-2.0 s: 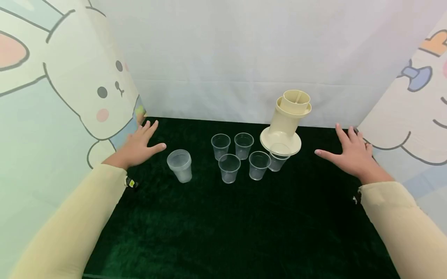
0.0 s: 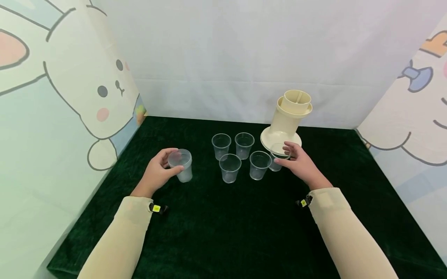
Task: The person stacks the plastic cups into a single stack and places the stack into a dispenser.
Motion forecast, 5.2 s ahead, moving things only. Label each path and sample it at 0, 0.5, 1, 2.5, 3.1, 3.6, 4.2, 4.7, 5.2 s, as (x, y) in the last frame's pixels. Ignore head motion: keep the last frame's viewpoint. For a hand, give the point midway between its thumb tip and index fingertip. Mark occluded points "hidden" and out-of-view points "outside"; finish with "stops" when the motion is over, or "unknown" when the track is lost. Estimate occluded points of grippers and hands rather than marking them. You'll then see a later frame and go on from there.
clear plastic cup: (279, 158) (278, 158) (278, 157) (262, 128) (236, 131) (218, 134) (195, 138) (180, 142) (178, 146)
right hand: (283, 150) (282, 150) (282, 149) (265, 118) (238, 120) (217, 122) (192, 128) (175, 132) (174, 137)

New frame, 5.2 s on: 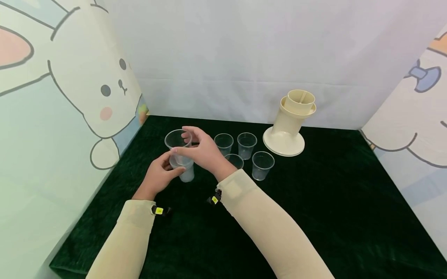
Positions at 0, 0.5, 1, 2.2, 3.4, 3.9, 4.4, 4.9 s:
clear plastic cup: (180, 146) (180, 149) (182, 154) (183, 162) stops
right hand: (176, 136) (175, 140) (178, 146) (181, 155) (193, 152) (220, 146) (262, 144) (275, 143)

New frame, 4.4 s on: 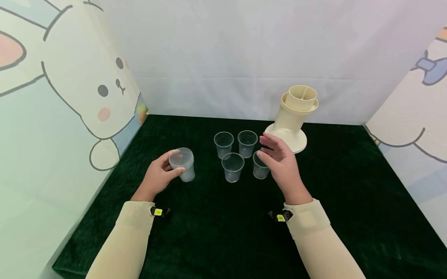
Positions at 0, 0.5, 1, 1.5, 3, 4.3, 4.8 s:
clear plastic cup: (261, 164) (261, 164) (261, 164) (264, 164) (266, 160) (248, 144) (228, 141)
right hand: (263, 142) (276, 141) (274, 149) (269, 156) (268, 153) (249, 137) (229, 131)

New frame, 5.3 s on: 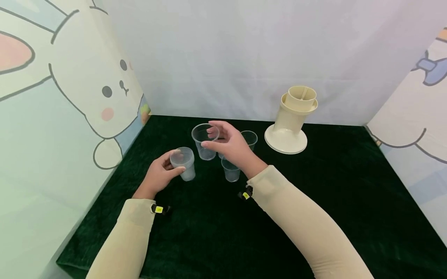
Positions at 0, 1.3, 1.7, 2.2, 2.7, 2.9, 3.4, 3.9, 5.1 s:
clear plastic cup: (206, 141) (173, 144) (175, 145) (179, 151) (182, 157) stops
right hand: (204, 131) (169, 134) (171, 136) (175, 143) (179, 150) (180, 150) (181, 153) (181, 153) (194, 149)

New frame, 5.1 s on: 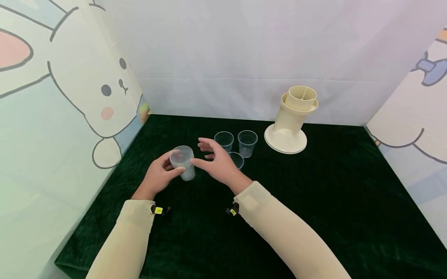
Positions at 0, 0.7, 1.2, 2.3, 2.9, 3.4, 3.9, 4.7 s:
clear plastic cup: (237, 161) (237, 161) (237, 161) (233, 165) (232, 166) (232, 166) (232, 163) (218, 148)
right hand: (194, 149) (223, 141) (234, 146) (231, 160) (231, 160) (231, 160) (230, 157) (217, 142)

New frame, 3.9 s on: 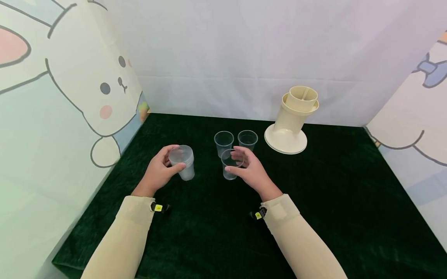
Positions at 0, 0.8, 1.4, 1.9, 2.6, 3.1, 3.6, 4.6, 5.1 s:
clear plastic cup: (232, 164) (220, 150) (203, 144) (194, 137) (178, 142) (175, 144) (181, 151) (183, 159) (183, 159)
right hand: (230, 157) (216, 142) (198, 134) (187, 127) (171, 131) (167, 134) (174, 143) (179, 151) (188, 149)

